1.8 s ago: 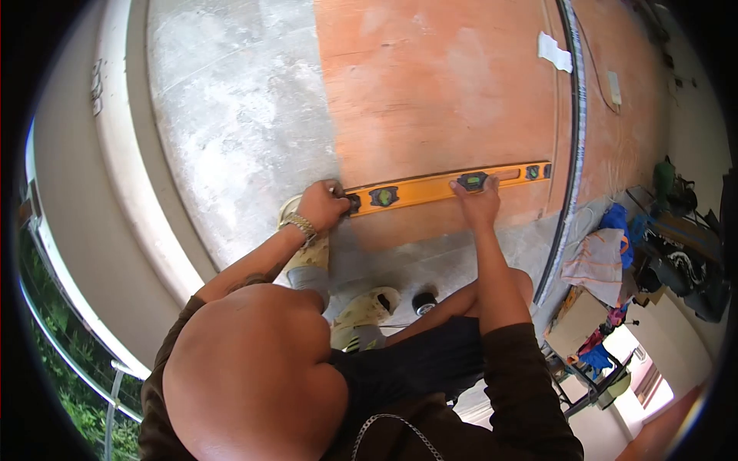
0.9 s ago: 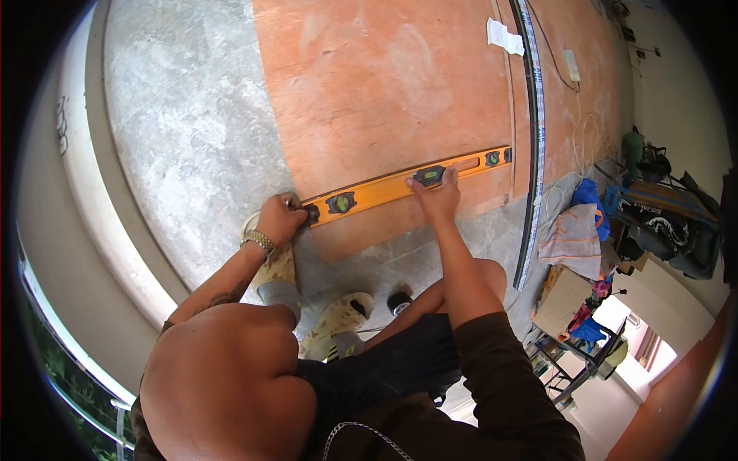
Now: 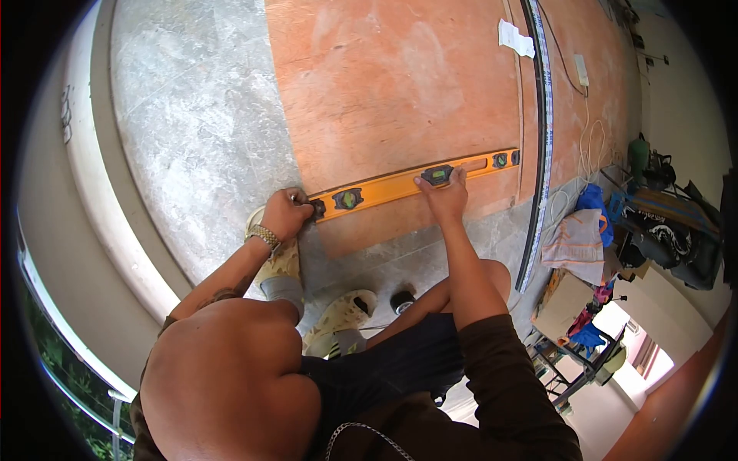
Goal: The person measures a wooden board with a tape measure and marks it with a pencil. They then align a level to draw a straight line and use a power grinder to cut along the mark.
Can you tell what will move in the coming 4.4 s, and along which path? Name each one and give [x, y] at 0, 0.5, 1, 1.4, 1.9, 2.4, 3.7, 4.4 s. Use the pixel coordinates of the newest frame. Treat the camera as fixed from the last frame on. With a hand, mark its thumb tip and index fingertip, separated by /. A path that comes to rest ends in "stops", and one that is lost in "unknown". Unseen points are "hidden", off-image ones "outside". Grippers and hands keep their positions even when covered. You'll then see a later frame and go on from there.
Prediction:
yellow spirit level: [417, 182] [410, 182] [409, 183] [410, 183] [409, 184] [412, 182] [413, 184] [507, 199]
yellow pencil: [295, 197] [297, 198] [298, 199] [298, 200] [298, 199] [281, 189] hidden [229, 202]
left hand: [311, 208]/[306, 210] [312, 208]/[304, 211] [311, 209]/[305, 210] [311, 210]/[306, 210] [311, 208]/[305, 211] [273, 163]/[282, 186] [284, 186]/[281, 189] [223, 185]/[231, 192]

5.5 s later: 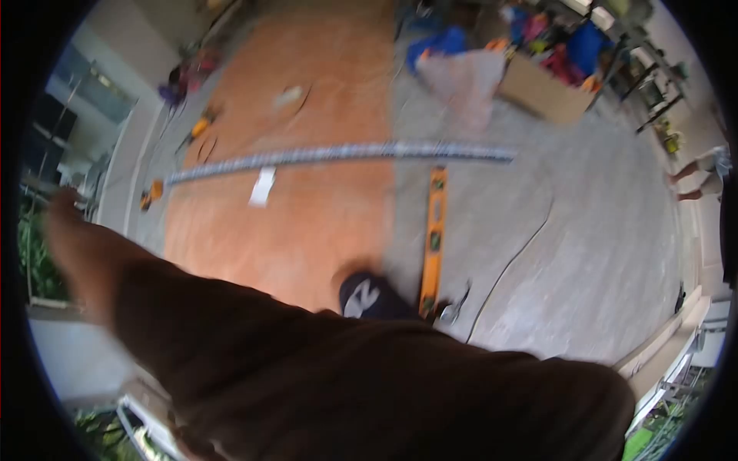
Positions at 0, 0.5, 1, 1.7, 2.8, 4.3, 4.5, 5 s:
yellow spirit level: [435, 240] [435, 240] [435, 240] [435, 240] [325, 212] [262, 408] [281, 390] [309, 362]
yellow pencil: hidden hidden hidden [253, 336] [262, 331] hidden hidden [309, 361]
plywood board: [277, 240] [277, 240] [277, 240] [277, 240] [277, 240] [276, 269] stops
left hand: [177, 433]/[173, 415] [180, 383]/[176, 365] [189, 351]/[182, 333] [249, 355]/[247, 348] [303, 351]/[284, 349] [301, 450]/[293, 451] [305, 444]/[297, 443] [319, 364]/[309, 358]
right hand: [261, 302]/[258, 286] [278, 360]/[278, 346] [83, 354]/[83, 335] [316, 276]/[319, 275] [331, 223]/[332, 220] [371, 276]/[375, 283] [369, 275]/[370, 281] [367, 271]/[362, 271]

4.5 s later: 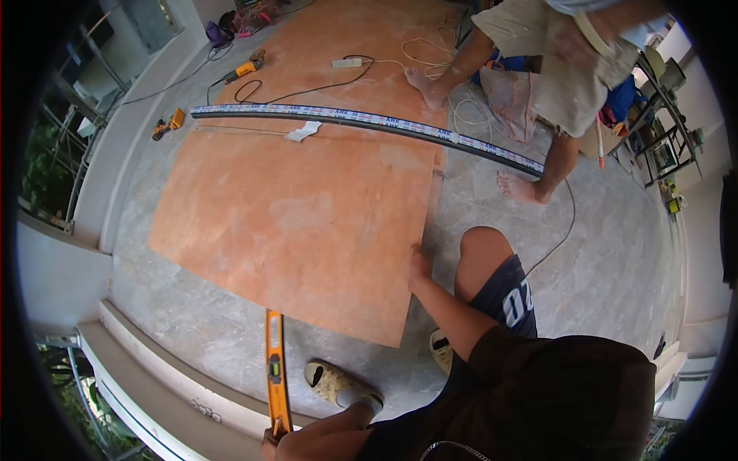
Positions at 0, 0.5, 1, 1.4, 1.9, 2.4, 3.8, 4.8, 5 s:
yellow spirit level: [276, 363] [322, 332] [326, 330] [326, 330] [326, 330] [326, 341] hidden hidden hidden
yellow pencil: hidden [320, 332] [323, 345] [255, 355] [204, 329] [300, 341] [298, 312] hidden hidden
plywood board: [300, 221] [299, 216] [299, 222] [296, 227] [283, 238] [293, 230] [290, 224] [296, 234] [296, 234]
left hand: [294, 434]/[282, 431] [333, 337]/[321, 328] [320, 357]/[313, 354] [258, 371]/[261, 375] [235, 340]/[237, 341] [318, 329]/[326, 327] [320, 315]/[320, 311] unknown
right hand: [415, 243]/[410, 253] [418, 236]/[408, 238] [419, 254]/[416, 262] [410, 268]/[408, 274] [395, 291]/[392, 296] [415, 262]/[412, 268] [413, 253]/[409, 257] unknown

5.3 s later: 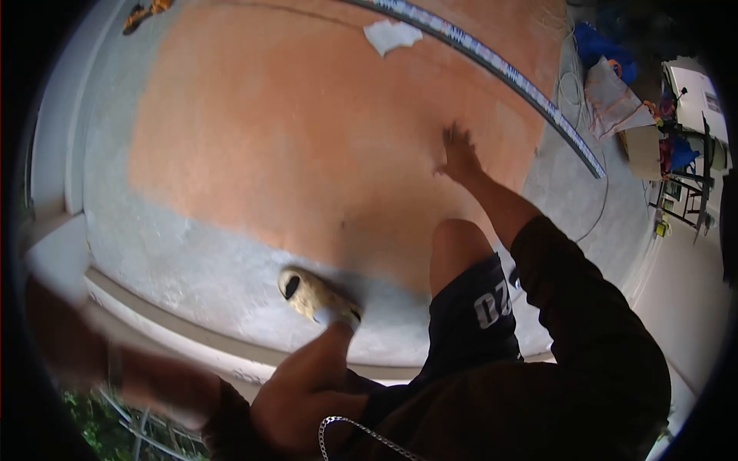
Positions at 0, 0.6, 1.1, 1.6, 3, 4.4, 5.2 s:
plywood board: [329, 138] [329, 138] [329, 138] [329, 138] [329, 138] [329, 138] [364, 134]
yellow angle grinder: outside outside outside outside [556, 156] [486, 281] [126, 72]
right hand: [440, 175]/[448, 127] [439, 173]/[451, 130] outside outside [526, 183]/[525, 159] [475, 310]/[447, 262] [535, 252]/[530, 248]

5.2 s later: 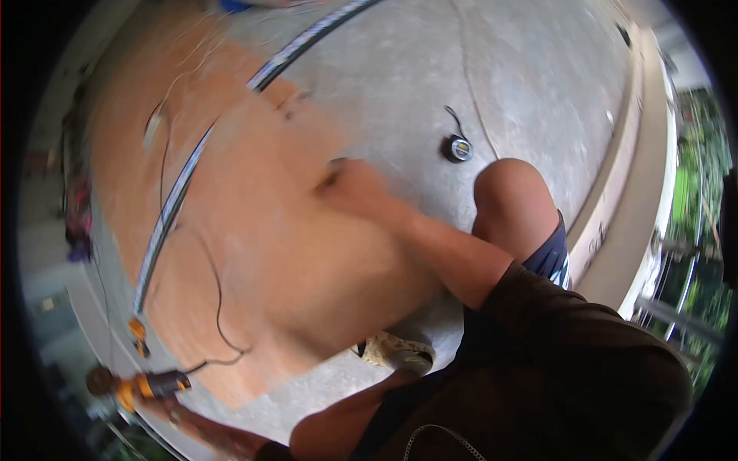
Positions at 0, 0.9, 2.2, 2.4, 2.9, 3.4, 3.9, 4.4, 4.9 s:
yellow angle grinder: [136, 387] [151, 340] [252, 170] stops
left hand: [135, 385]/[134, 375] [151, 332]/[155, 326] [258, 159]/[258, 161] stops
right hand: [324, 191]/[334, 183] [364, 185]/[371, 186] [363, 177]/[370, 188] [364, 176]/[372, 187] [364, 176]/[370, 187] [364, 177]/[370, 187] [347, 165]/[352, 170] stops

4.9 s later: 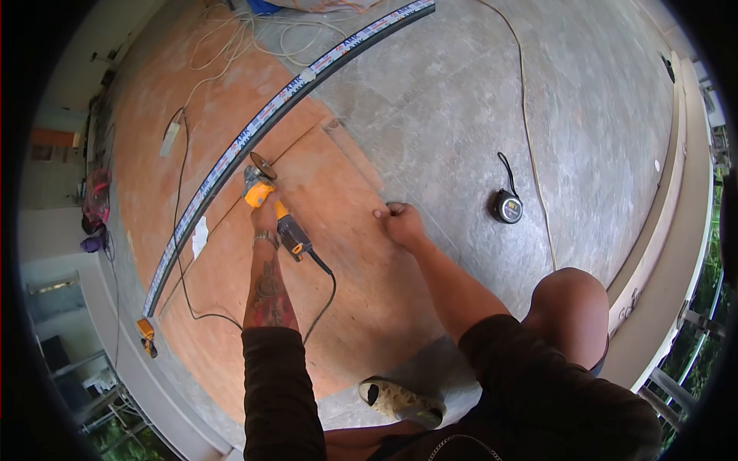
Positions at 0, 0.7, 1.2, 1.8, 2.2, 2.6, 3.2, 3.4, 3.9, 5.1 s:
yellow angle grinder: [271, 206] [274, 210] [276, 212] [278, 214] [280, 218] [281, 218] [283, 222] [283, 223] [287, 228] [293, 236]
left hand: [280, 192]/[278, 196] [281, 194]/[278, 200] [284, 200]/[281, 203] [286, 201]/[282, 203] [287, 206]/[283, 209] [289, 206]/[286, 208] [292, 209]/[289, 211] [292, 210]/[289, 212] [295, 214]/[292, 218] [300, 224]/[300, 227]

